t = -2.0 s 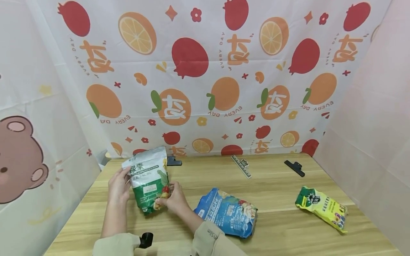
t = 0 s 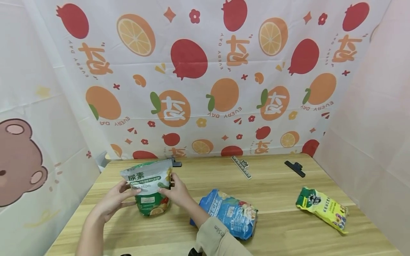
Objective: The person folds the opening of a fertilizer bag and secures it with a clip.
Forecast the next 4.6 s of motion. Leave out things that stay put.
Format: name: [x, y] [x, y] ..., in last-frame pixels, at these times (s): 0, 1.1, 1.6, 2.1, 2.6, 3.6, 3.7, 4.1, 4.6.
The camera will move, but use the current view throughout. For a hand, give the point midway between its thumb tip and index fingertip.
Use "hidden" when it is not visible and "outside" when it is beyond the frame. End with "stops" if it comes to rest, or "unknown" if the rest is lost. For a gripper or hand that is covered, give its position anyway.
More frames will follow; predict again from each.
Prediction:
green and white fertilizer bag: [150, 187] [153, 188] [154, 189] [155, 188] [159, 184] stops
left hand: [125, 183] [133, 183] [133, 183] [134, 182] [137, 178] [130, 169] stops
right hand: [149, 182] [151, 186] [151, 185] [153, 181] [157, 177] [163, 169] stops

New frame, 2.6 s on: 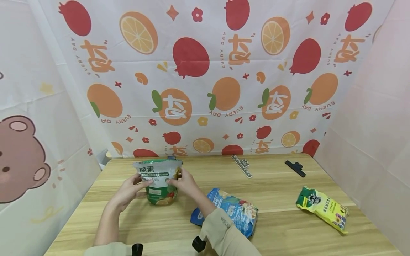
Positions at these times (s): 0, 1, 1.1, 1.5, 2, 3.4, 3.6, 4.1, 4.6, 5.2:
left hand: [138, 176] [131, 167] [130, 167] [129, 168] [128, 168] [130, 166] [130, 166] [134, 166] [138, 170] [139, 170]
right hand: [158, 175] [164, 168] [164, 168] [164, 168] [163, 166] [155, 170] [156, 168] stops

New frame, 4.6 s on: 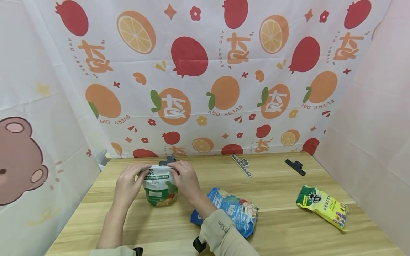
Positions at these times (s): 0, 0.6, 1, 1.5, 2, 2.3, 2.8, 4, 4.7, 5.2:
left hand: [137, 170] [138, 170] [148, 171] [150, 172] [146, 172] [134, 171] [132, 171] [137, 175] [137, 176] [145, 175]

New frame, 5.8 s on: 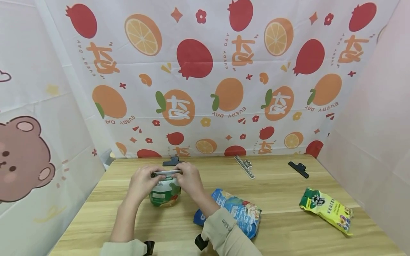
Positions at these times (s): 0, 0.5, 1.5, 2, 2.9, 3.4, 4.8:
left hand: [153, 176] [153, 177] [153, 174] [143, 173] [135, 175] stops

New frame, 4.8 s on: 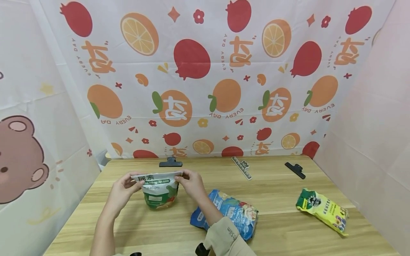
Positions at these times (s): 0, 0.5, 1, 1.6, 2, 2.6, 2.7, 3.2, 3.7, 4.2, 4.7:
green and white fertilizer bag: [160, 191] [161, 191] [174, 182] [190, 176] [195, 175] stops
left hand: [132, 178] [133, 178] [147, 172] [165, 166] [171, 164] [167, 162] [164, 160] [159, 162] [157, 168] [159, 167] [161, 170]
right hand: [163, 177] [165, 175] [177, 167] [193, 161] [196, 158] [198, 159] stops

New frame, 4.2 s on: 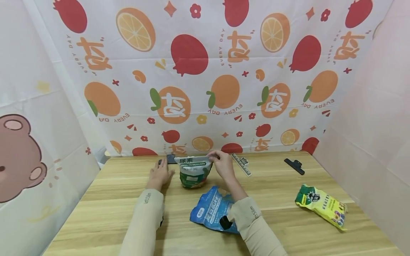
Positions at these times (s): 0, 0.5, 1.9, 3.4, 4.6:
black clip: [170, 160] [170, 160] [171, 160] [171, 171] [175, 144]
left hand: [158, 165] [160, 168] [160, 165] [161, 167] [163, 140]

